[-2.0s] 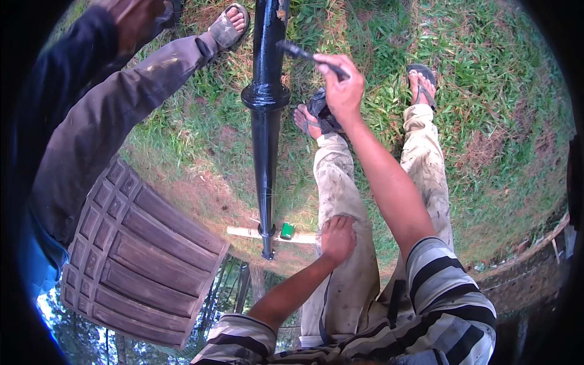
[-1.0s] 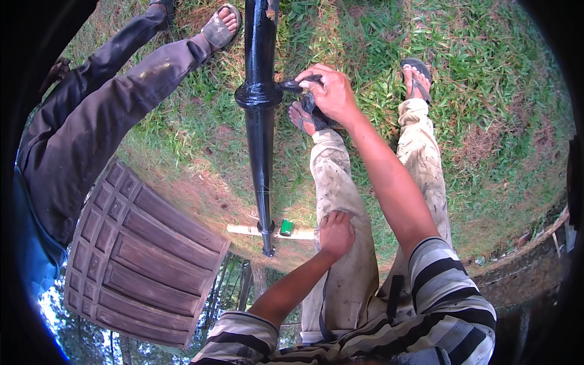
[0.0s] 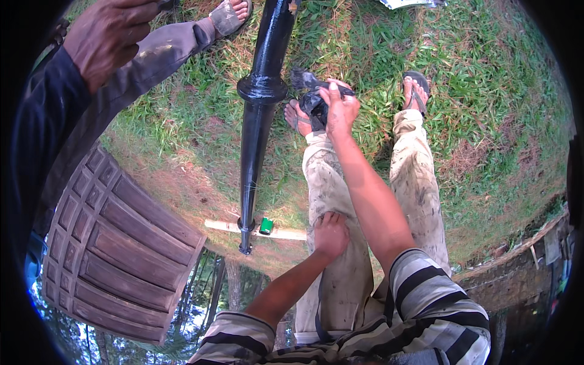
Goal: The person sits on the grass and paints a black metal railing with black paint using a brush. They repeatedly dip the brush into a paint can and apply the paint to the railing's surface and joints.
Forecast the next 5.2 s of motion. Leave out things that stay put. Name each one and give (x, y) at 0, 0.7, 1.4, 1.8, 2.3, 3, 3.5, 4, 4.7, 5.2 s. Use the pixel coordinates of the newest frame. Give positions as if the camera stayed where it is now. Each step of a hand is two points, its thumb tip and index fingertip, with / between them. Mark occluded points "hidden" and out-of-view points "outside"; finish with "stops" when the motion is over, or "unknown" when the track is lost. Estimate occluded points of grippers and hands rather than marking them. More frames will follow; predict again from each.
black paintbrush: (321, 86) (295, 132) (296, 107) (300, 106) (302, 111) (219, 72) (235, 59) (223, 87) (227, 100) (233, 102)
left hand: (346, 229)/(344, 219) (342, 229)/(340, 215) (341, 231)/(341, 221) (341, 235)/(339, 222) (345, 233)/(343, 220) (323, 220)/(321, 214) (298, 217)/(297, 210) (296, 216)/(296, 209) (303, 219)/(301, 213) (307, 221)/(304, 216)
right hand: (332, 82)/(329, 79) (301, 135)/(299, 130) (309, 103)/(303, 101) (303, 105)/(302, 100) (311, 116)/(309, 111) (217, 78)/(229, 69) (229, 58)/(235, 54) (223, 84)/(221, 83) (226, 95)/(225, 97) (227, 103)/(235, 100)

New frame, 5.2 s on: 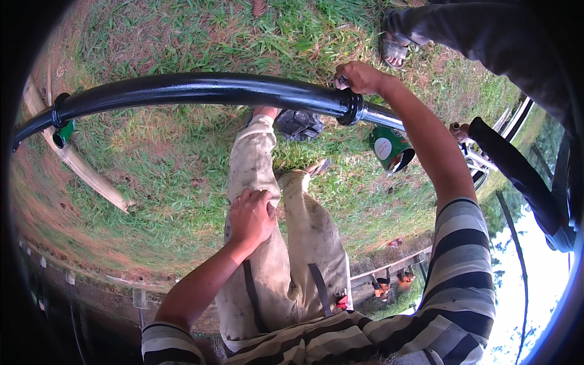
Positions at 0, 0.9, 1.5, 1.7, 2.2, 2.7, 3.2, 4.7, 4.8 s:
black paintbrush: (342, 81) (356, 152) (370, 205) (351, 229) (346, 239) (415, 225) (416, 215) (427, 207) (428, 207)
green paint can with foil flap: (391, 149) (391, 149) (391, 149) (391, 149) (404, 151) (419, 163) (430, 168) (430, 178) (430, 178)
left hand: (268, 205)/(267, 198) (263, 209)/(261, 202) (309, 179)/(307, 171) (372, 154)/(362, 145) (403, 149)/(400, 146) (422, 157)/(415, 156) (430, 163)/(425, 160) (434, 222)/(436, 216) (432, 223)/(434, 217)
right hand: (345, 78)/(339, 79) (354, 163)/(357, 155) (369, 210)/(371, 207) (351, 233)/(351, 230) (347, 244)/(346, 241) (414, 227)/(414, 225) (414, 218)/(414, 217) (425, 210)/(425, 207) (427, 209)/(427, 207)

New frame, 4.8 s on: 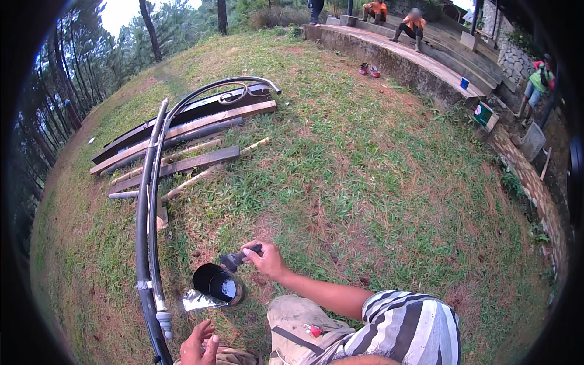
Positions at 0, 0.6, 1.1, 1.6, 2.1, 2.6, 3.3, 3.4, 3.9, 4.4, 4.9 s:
black paintbrush: (241, 255) (212, 268) (209, 260) (224, 283) (218, 281) (216, 283) (221, 284) stops
left hand: (215, 338)/(208, 323) (285, 355)/(291, 341) (267, 356)/(271, 336) (256, 356)/(261, 339) (258, 355)/(263, 339) (263, 353)/(267, 337) (260, 351)/(266, 336) (261, 351)/(266, 336) (262, 352)/(267, 336) (262, 352)/(265, 336) (254, 353)/(258, 335)
right hand: (247, 250)/(245, 250) (211, 267)/(212, 264) (208, 253)/(209, 253) (225, 284)/(222, 281) (220, 282)/(221, 279) (219, 287)/(221, 283) (220, 280)/(225, 278) stops

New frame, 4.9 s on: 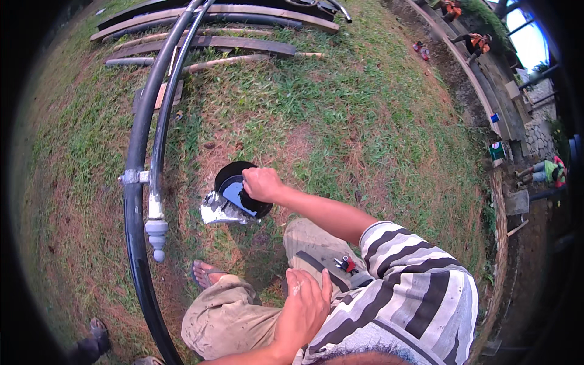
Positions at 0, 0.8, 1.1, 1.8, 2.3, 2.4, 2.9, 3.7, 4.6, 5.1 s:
black paintbrush: (245, 188) (264, 186) (266, 188) (264, 186) (262, 186) (264, 190) (275, 161) (263, 184) (177, 230) (182, 227)
left hand: (316, 295)/(324, 270) (332, 298)/(327, 268) stops
right hand: (250, 185)/(255, 182) (262, 185)/(266, 181) (263, 183)/(267, 179) (263, 184)/(267, 181) (262, 186)/(265, 182) (261, 186)/(265, 183) (289, 143)/(286, 147) (262, 179)/(266, 178) (189, 236)/(184, 232) (196, 227)/(190, 223)

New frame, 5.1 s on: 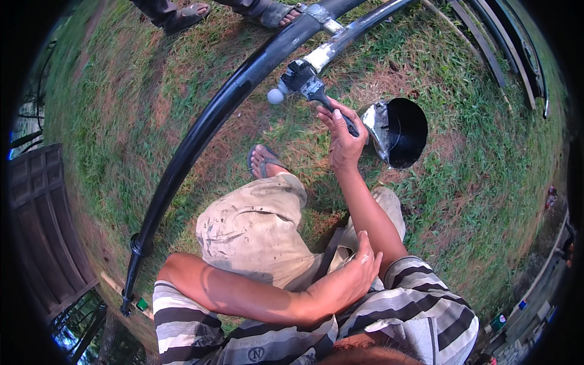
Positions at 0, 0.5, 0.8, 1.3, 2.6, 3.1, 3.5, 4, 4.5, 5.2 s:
black paintbrush: (321, 97) (308, 68) (327, 101) (324, 102) (333, 86) (334, 77) (331, 96) (330, 143) (346, 162) (326, 122)
left hand: (361, 276)/(379, 249) (364, 274)/(384, 249) (361, 277)/(381, 252) (356, 280)/(377, 256) (357, 280)/(380, 255) (357, 275)/(378, 252) (348, 274)/(372, 252) (354, 278)/(376, 258) (370, 285)/(392, 264) (347, 279)/(373, 259)
right hand: (336, 111)/(332, 102) (318, 70)/(318, 69) (341, 107)/(334, 103) (345, 115)/(338, 108) (335, 93)/(338, 82) (341, 92)/(345, 83) (331, 111)/(337, 101) (333, 160)/(336, 149) (347, 178)/(352, 166) (328, 130)/(331, 122)

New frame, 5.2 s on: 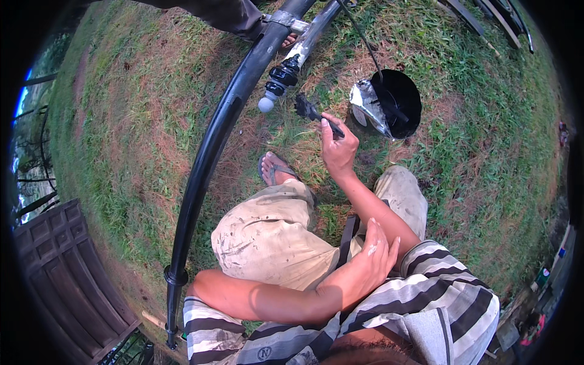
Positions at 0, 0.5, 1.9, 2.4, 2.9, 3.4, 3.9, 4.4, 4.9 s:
black paintbrush: (317, 115) (287, 93) (278, 37) (265, 50) (292, 25) (316, 18) (323, 16) (318, 14) (354, 29)
left hand: (373, 261)/(395, 235) (368, 269)/(390, 244) (363, 255)/(376, 225) (362, 247)/(378, 218) (364, 251)/(382, 222) (368, 254)/(375, 228) (371, 256)/(382, 228) (369, 255)/(376, 229) (367, 257)/(383, 227)
right hand: (321, 122)/(322, 114) (304, 108)/(305, 99) (275, 44)/(275, 38) (275, 48)/(274, 41) (293, 29)/(295, 25) (321, 10)/(318, 15) (328, 10)/(324, 16) (329, 5)/(329, 14) (361, 21)/(361, 23)

